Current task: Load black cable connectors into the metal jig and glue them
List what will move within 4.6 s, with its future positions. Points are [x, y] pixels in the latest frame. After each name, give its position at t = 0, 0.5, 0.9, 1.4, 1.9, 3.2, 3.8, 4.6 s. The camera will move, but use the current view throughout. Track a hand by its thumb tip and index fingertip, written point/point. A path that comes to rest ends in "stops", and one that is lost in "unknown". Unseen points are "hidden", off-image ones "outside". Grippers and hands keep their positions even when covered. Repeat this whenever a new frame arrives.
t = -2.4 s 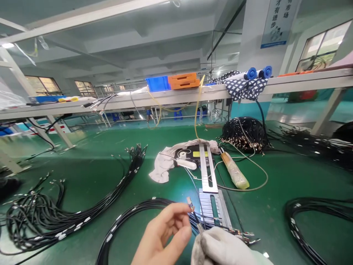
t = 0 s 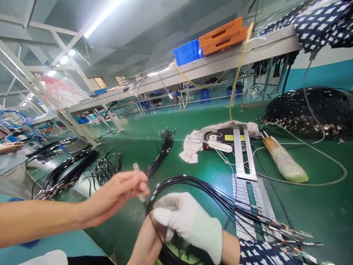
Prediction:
bundle of black cables: [171, 181] [171, 181] [170, 183] [166, 184] [173, 182] [173, 182] [173, 182] [166, 187]
single black cable with connector: [154, 225] [183, 211] [174, 190] [174, 190] [174, 190] hidden hidden hidden
left hand: [156, 188]/[161, 190] [188, 207]/[192, 216] [229, 203]/[229, 194] [221, 207]/[217, 210] [228, 191]/[229, 193] [228, 178]/[240, 181] [241, 184]/[250, 184] [205, 205]/[206, 209]
right hand: [153, 217]/[156, 216] [283, 203]/[273, 204] [288, 226]/[276, 218] outside/[286, 242] [272, 188]/[265, 187] [273, 189]/[266, 188] [271, 186]/[265, 183] [257, 194]/[254, 181]

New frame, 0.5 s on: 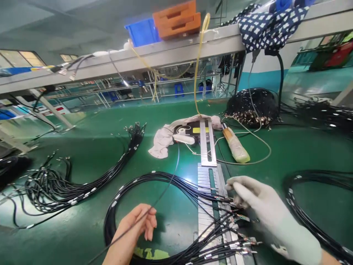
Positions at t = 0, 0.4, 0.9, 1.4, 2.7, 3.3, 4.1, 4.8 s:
bundle of black cables: [130, 185] [133, 185] [130, 187] [141, 182] [141, 182] [141, 182] [131, 189] [142, 185]
single black cable with connector: [148, 211] [138, 192] [138, 192] [138, 192] hidden hidden hidden hidden
left hand: [151, 207]/[157, 214] [193, 192]/[194, 184] [186, 197]/[182, 201] [193, 181]/[194, 182] [194, 169]/[204, 170] [204, 172]/[212, 171] [171, 200]/[173, 203] [192, 187]/[195, 187]
right hand: [230, 184]/[225, 185] [235, 200]/[228, 196] [248, 232]/[233, 214] [226, 171]/[222, 171] [227, 173]/[223, 173] [226, 170]/[222, 169] [216, 179]/[214, 168] [227, 182]/[224, 172]

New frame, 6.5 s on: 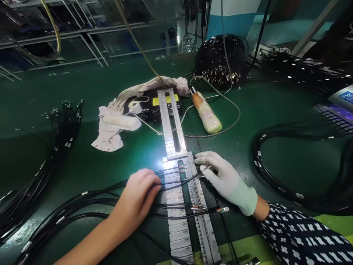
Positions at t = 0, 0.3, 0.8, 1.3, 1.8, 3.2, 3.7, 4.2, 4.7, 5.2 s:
left hand: [160, 190]/[164, 187] [192, 182]/[195, 178] [184, 213]/[191, 212] [192, 185]/[192, 186] [164, 194]/[169, 183] [163, 186]/[173, 178] [171, 194]/[183, 181] [122, 182]/[129, 179] [147, 238]/[152, 231] outside/[186, 239]
right hand: [205, 168]/[195, 164] [209, 166]/[198, 165] [198, 185]/[195, 184] [200, 187]/[197, 181] [198, 184]/[196, 183] [200, 169]/[194, 167] [199, 171]/[195, 168] [199, 172]/[195, 169] [199, 178]/[195, 181] [186, 213]/[204, 223]

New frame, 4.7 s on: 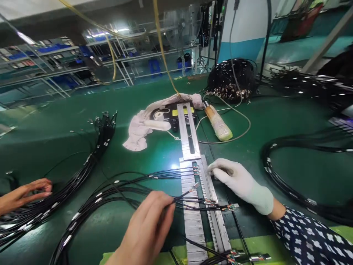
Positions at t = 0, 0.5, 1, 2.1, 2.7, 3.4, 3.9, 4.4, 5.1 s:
bundle of black cables: [105, 195] [105, 195] [105, 195] [105, 195] [105, 195] [105, 195] [105, 195] [116, 196] [108, 197]
left hand: [171, 210]/[175, 203] [197, 238]/[201, 213] [196, 239]/[205, 209] [167, 188]/[170, 182] [136, 224]/[138, 227] [115, 248]/[116, 240] [198, 197]/[199, 184] [136, 183]/[133, 189] [40, 153]/[31, 152]
right hand: [212, 172]/[208, 175] [202, 191]/[216, 203] [202, 192]/[213, 204] unknown

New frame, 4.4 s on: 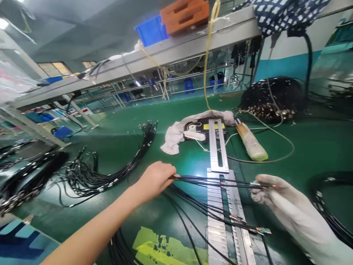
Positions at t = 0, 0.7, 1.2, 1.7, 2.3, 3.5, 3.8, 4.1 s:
bundle of black cables: [149, 188] [142, 187] stops
left hand: [174, 176]/[170, 180] [115, 143]/[110, 141] [111, 144]/[107, 142] [132, 151]/[131, 150] [206, 193]/[207, 196] [201, 184]/[212, 184] [201, 186]/[212, 184] [200, 187]/[211, 184]
right hand: [266, 189]/[258, 177] [256, 179]/[252, 173] unknown

